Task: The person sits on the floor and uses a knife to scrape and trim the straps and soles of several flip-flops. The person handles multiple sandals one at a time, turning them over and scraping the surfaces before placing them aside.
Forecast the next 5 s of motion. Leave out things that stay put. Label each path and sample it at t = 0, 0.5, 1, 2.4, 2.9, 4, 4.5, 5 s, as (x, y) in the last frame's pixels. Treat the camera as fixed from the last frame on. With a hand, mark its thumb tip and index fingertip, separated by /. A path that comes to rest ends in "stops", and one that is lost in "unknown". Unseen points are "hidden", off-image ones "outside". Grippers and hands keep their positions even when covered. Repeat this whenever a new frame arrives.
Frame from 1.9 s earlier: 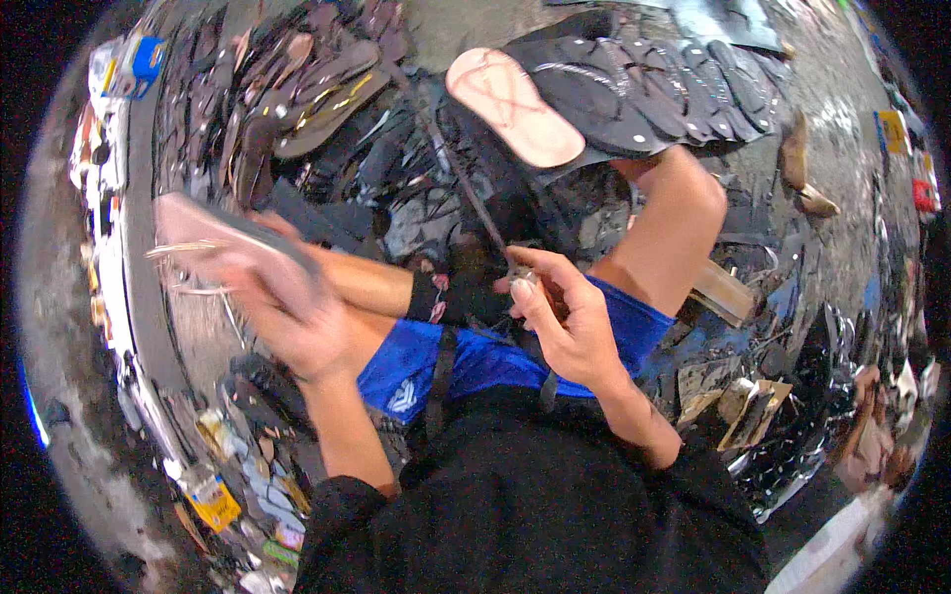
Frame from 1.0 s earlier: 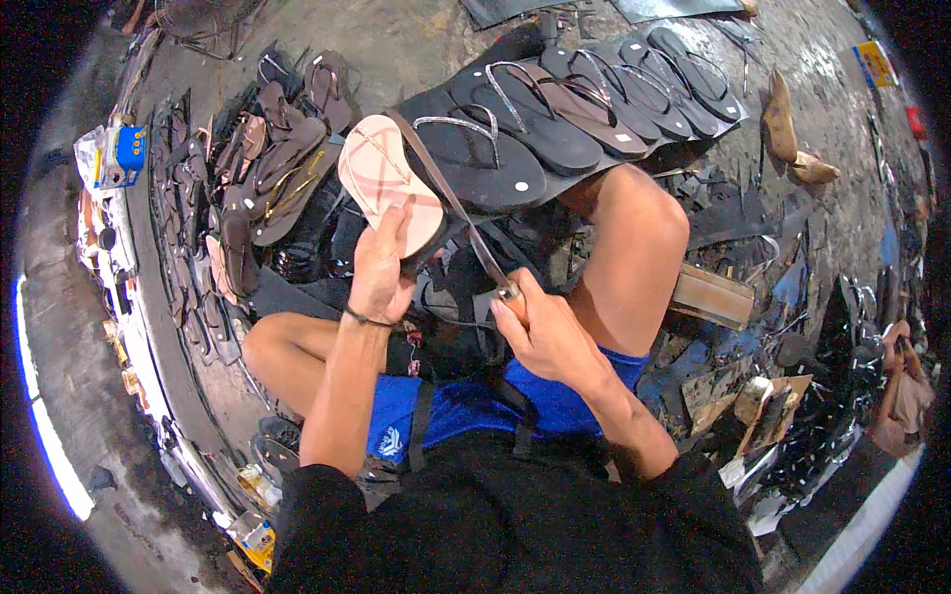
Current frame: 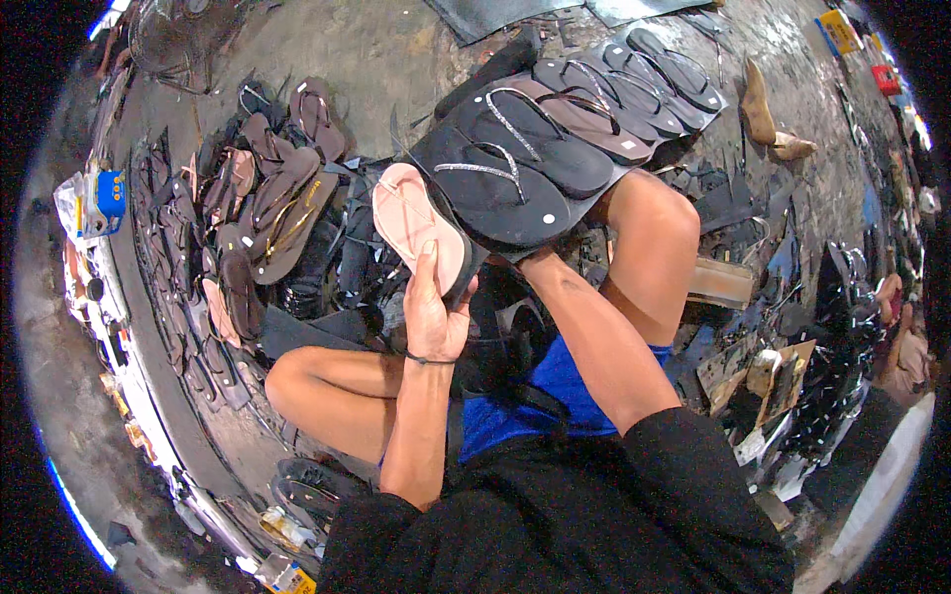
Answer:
long knife with orange handle: (425, 204) (361, 166) (337, 248) (301, 356) (433, 443) (344, 389) (462, 446) (491, 225)
pink flip-flop: (419, 230) (366, 303) (328, 359) (393, 466) (387, 486) (392, 476) (395, 529) (243, 309)
black flip-flop with silver straps: (493, 193) (504, 170) stops
left hand: (426, 246)/(442, 236) (409, 358)/(394, 316) (354, 360)/(372, 345) (338, 443)/(328, 400) (293, 440)/(301, 415) (376, 429)/(344, 415) (400, 491)/(381, 465) (273, 397)/(284, 379)
right hand: (464, 220)/(471, 201) (366, 168)/(381, 191) (366, 330)/(361, 334) (380, 412)/(371, 378) (505, 462)/(492, 439) (411, 430)/(412, 395) (550, 446)/(532, 423) (534, 303)/(513, 270)

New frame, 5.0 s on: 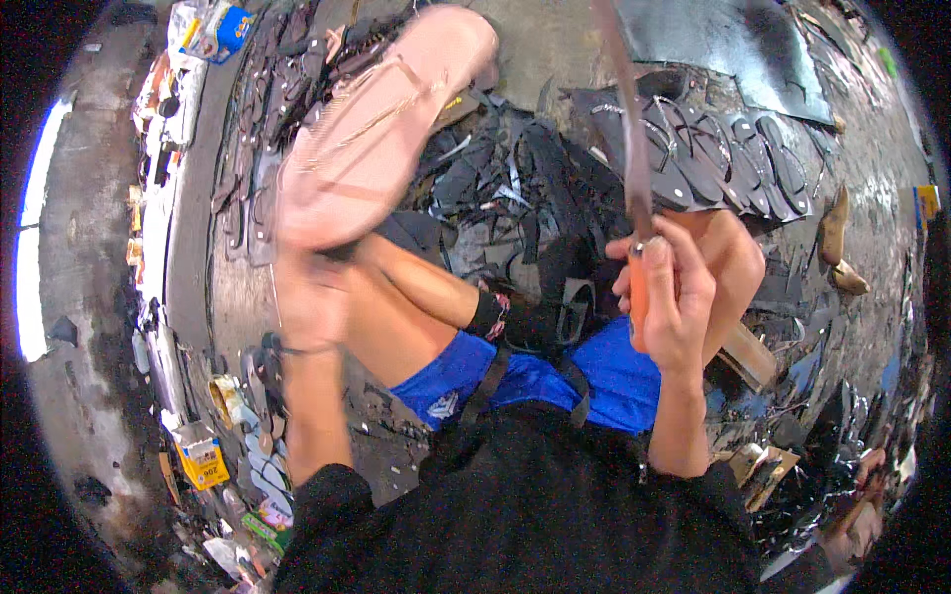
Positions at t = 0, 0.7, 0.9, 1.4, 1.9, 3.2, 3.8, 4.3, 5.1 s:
long knife with orange handle: (636, 171) (542, 294) (521, 287) (491, 265) (482, 247) (432, 325) (436, 205) (505, 322) (681, 243)
pink flip-flop: (383, 131) (422, 241) (417, 258) (414, 272) (437, 321) (451, 419) (408, 299) (411, 290) (319, 120)
black flip-flop with silver straps: (654, 156) (654, 156) (654, 156) (654, 156) (654, 156) (654, 156) (654, 156) (654, 156) (627, 146)
black flip-flop with silver straps: (691, 156) (691, 156) (691, 156) (691, 156) (691, 156) (691, 156) (691, 156) (691, 156) (677, 142)
left hand: (341, 234)/(359, 226) (474, 270)/(489, 250) (460, 292)/(475, 269) (454, 320)/(468, 295) (486, 410)/(475, 368) (423, 355)/(427, 318) (475, 405)/(485, 358) (428, 316)/(450, 285) (638, 169)/(645, 166)
right hand: (645, 242)/(632, 217) (584, 368)/(596, 341) (571, 353)/(580, 328) (540, 322)/(550, 300) (502, 267)/(513, 259) (520, 344)/(512, 310) (513, 301)/(492, 248) (568, 395)/(577, 364) (644, 330)/(655, 300)

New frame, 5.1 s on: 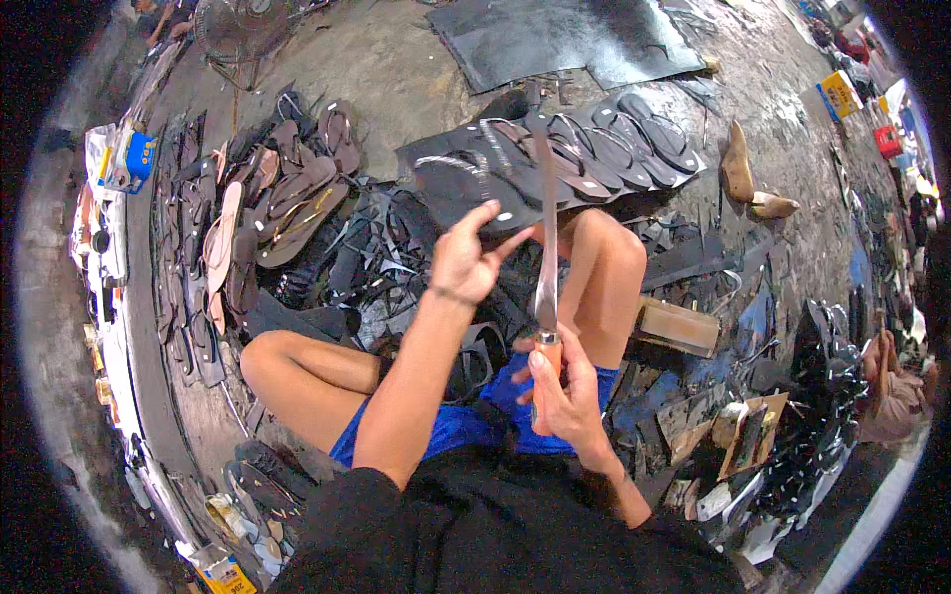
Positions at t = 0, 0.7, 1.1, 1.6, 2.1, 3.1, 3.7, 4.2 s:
long knife with orange handle: (548, 260) (469, 264) (457, 253) (426, 278) (379, 317) (313, 386) (468, 221) (440, 358)
black flip-flop with silver straps: (464, 190) (408, 238) (416, 251) (366, 285) (280, 415) (324, 451) (249, 253) (316, 329)
black flip-flop with silver straps: (520, 163) (464, 195) (465, 209) (475, 202) stops
black rubber sheet with attached flip-flops: (576, 156) (544, 177) stops
left hand: (489, 204)/(496, 198) (410, 264)/(420, 259) (414, 278)/(423, 270) (394, 352)/(390, 327) (192, 416)/(201, 396) (295, 398)/(297, 374) (253, 332)/(261, 312) (338, 348)/(345, 330)
right hand: (533, 356)/(542, 322) (484, 307)/(497, 303) (463, 283)/(473, 273) (388, 214)/(394, 211) (444, 379)/(433, 356) (382, 404)/(375, 377) (498, 287)/(493, 261) (501, 409)/(505, 381)

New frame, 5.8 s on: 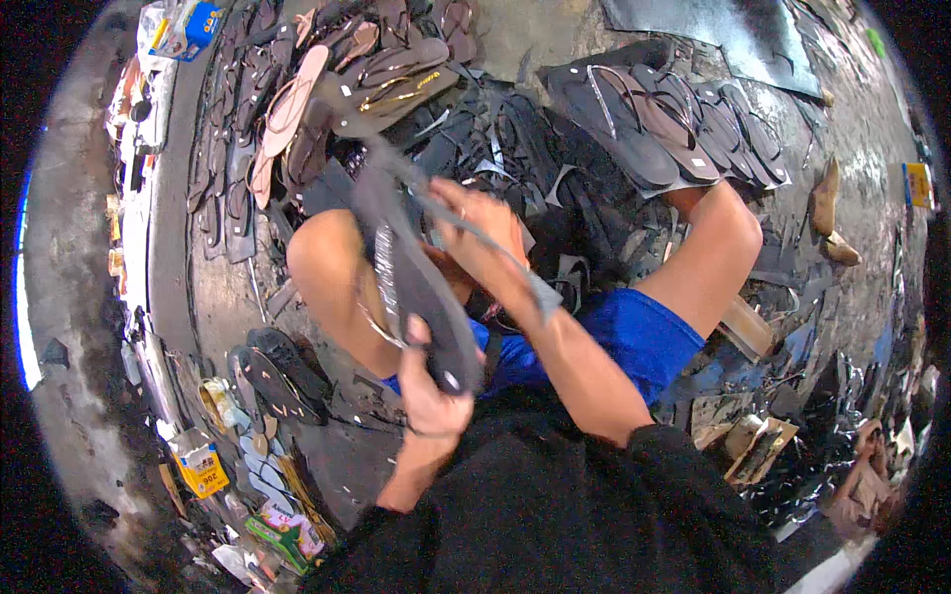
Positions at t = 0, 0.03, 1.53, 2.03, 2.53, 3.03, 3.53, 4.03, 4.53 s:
long knife with orange handle: (409, 175) (409, 147) (456, 311) (407, 289) (376, 205) (508, 272) (467, 310) (676, 215) (606, 216)
black flip-flop with silver straps: (416, 282) (431, 286) (396, 365) (431, 384) (357, 256) (395, 237) (407, 297) (340, 60) (340, 60)
black flip-flop with silver straps: (620, 128) (620, 128) (620, 128) (620, 128) (620, 128) (620, 128) (620, 128) (620, 128) (544, 94)
left hand: (408, 328)/(433, 308) (418, 337)/(442, 316) (332, 285)/(361, 272) (419, 320)/(425, 285) (427, 384)/(450, 319) (387, 222)/(422, 186) (431, 306)/(450, 295) (593, 128)/(613, 141) (542, 92)/(552, 114)
right hand: (437, 207)/(440, 185) (432, 183)/(437, 167) (533, 346)/(537, 311) (503, 308)/(495, 267) (481, 273)/(466, 178) (572, 336)/(588, 300) (525, 340)/(523, 315) (639, 285)/(652, 256) (607, 286)/(616, 268)

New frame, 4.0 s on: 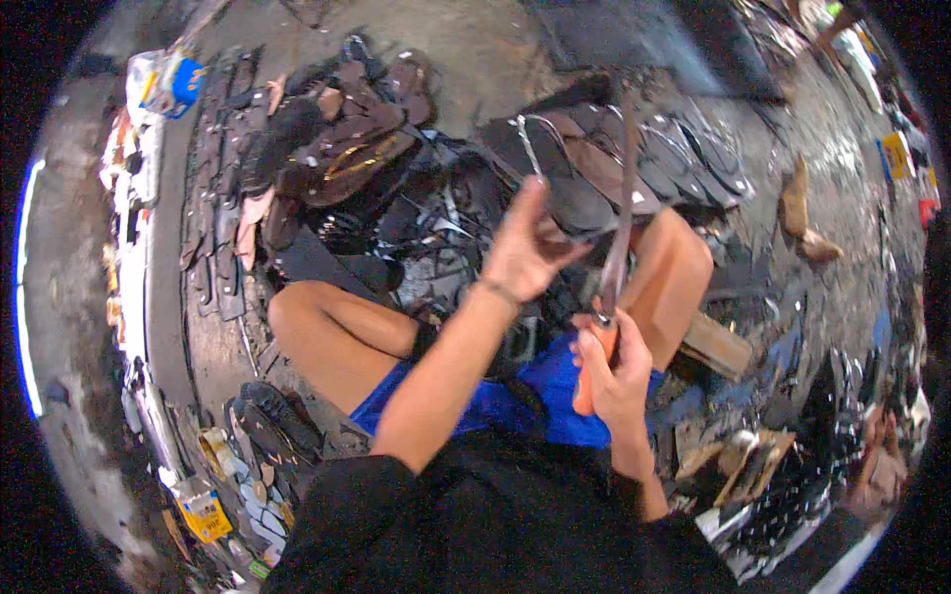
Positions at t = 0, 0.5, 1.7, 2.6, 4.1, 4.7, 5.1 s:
long knife with orange handle: (617, 260) (550, 269) (525, 219) (414, 163) (361, 251) (374, 360) (342, 335)
black flip-flop with silver straps: (557, 175) (482, 159) (492, 208) (384, 263) (358, 365) (351, 406) (352, 406)
black rubber sheet with attached flip-flops: (624, 160) (616, 158) (619, 170) (601, 164) stops
left hand: (530, 185)/(554, 194) (479, 157)/(493, 176) (490, 217)/(507, 224) (397, 289)/(407, 277) (303, 284)/(308, 277) (310, 335)/(315, 329) (345, 354)/(354, 327)
right hand: (584, 333)/(597, 303) (554, 337)/(565, 318) (531, 195)/(536, 186) (423, 237)/(408, 250) (430, 315)/(431, 284) (457, 400)/(453, 371) (400, 353)/(401, 325)

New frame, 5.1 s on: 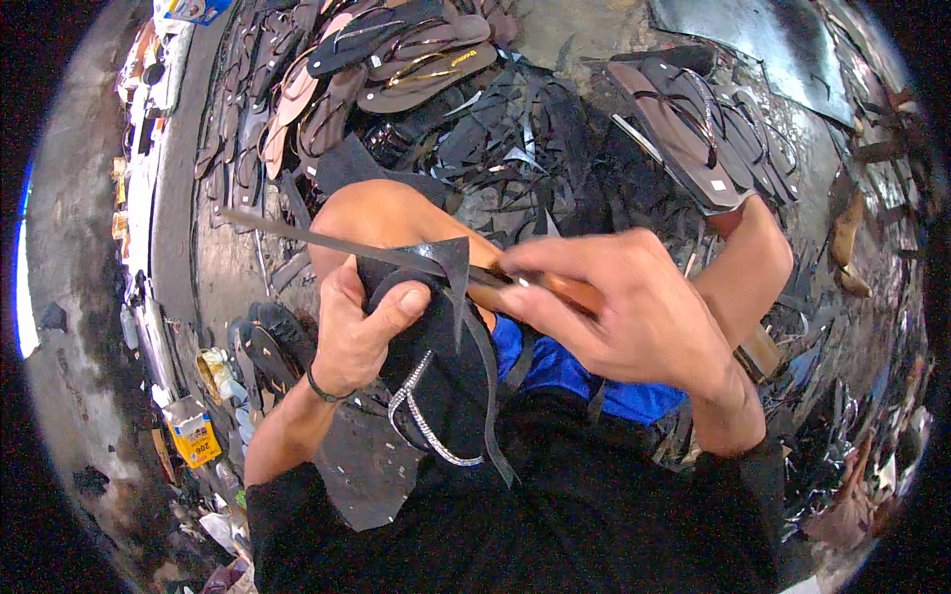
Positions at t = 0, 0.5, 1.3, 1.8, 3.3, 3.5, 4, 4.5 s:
long knife with orange handle: (431, 267) (675, 199) (533, 285) (526, 174) (462, 321) (469, 234) (537, 246) (501, 305)
black flip-flop with silver straps: (434, 364) (448, 150) (462, 281) (488, 330) (459, 411) (437, 297) (426, 207) (447, 285)
left hand: (429, 293)/(436, 257) (498, 209)/(487, 179) (500, 324)/(505, 291) (486, 448)/(500, 381) (493, 377)/(487, 313) (478, 370)/(459, 290) (413, 199)/(443, 171) (456, 311)/(473, 285)
right hand: (512, 302)/(511, 266) (683, 267)/(685, 230) (586, 357)/(596, 328) (514, 265)/(523, 256) (532, 334)/(504, 297) (562, 295)/(519, 224) (596, 329)/(618, 293) (568, 374)/(570, 347)

